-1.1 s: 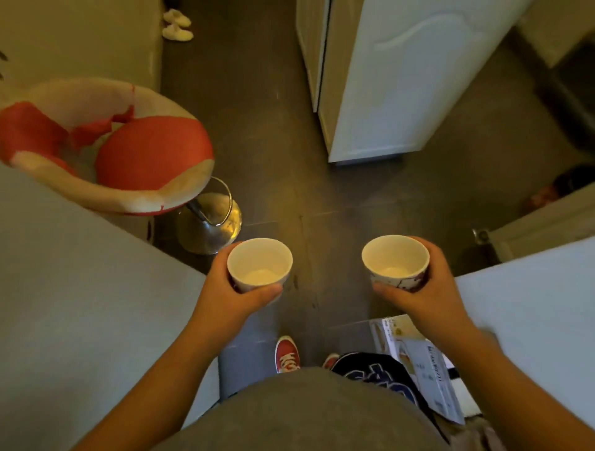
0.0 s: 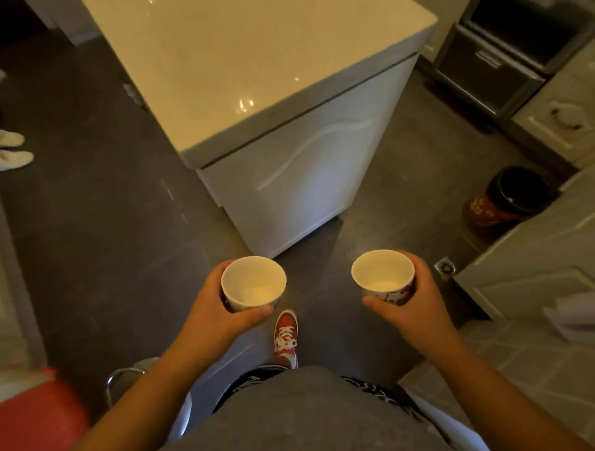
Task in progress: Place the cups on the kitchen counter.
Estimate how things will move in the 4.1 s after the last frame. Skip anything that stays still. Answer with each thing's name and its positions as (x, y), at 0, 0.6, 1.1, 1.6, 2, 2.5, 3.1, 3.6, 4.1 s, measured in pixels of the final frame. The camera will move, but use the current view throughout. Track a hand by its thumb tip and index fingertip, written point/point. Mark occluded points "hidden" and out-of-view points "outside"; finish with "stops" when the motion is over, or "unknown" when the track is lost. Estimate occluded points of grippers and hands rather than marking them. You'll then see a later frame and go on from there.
white ceramic cup: (254, 285) (462, 150) (492, 92) (518, 20) outside outside outside outside outside
white cup with cartoon print: (383, 276) (535, 256) (582, 138) (594, 62) outside outside outside outside outside
left hand: (268, 311)/(245, 264) (469, 172)/(463, 136) (500, 110)/(493, 77) (521, 36)/(518, 9) outside outside outside outside outside
right hand: (363, 303)/(392, 256) (497, 266)/(554, 243) (556, 147)/(594, 127) (571, 72)/outside (592, 41)/outside outside outside outside outside

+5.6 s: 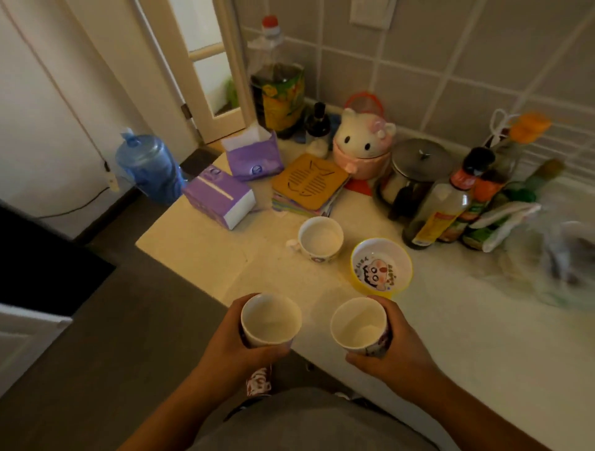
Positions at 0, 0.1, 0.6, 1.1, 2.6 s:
white ceramic cup: (271, 322) (263, 300) (252, 275) (287, 291) (291, 289)
white cup with cartoon print: (360, 326) (349, 321) (322, 327) (351, 342) (347, 327)
left hand: (292, 351)/(268, 297) (277, 329)/(262, 276) (251, 298)/(252, 247) (284, 317)/(289, 269) (257, 314)/(256, 264)
right hand: (344, 360)/(360, 301) (331, 353)/(354, 299) (293, 352)/(338, 308) (318, 358)/(369, 326) (317, 338)/(365, 315)

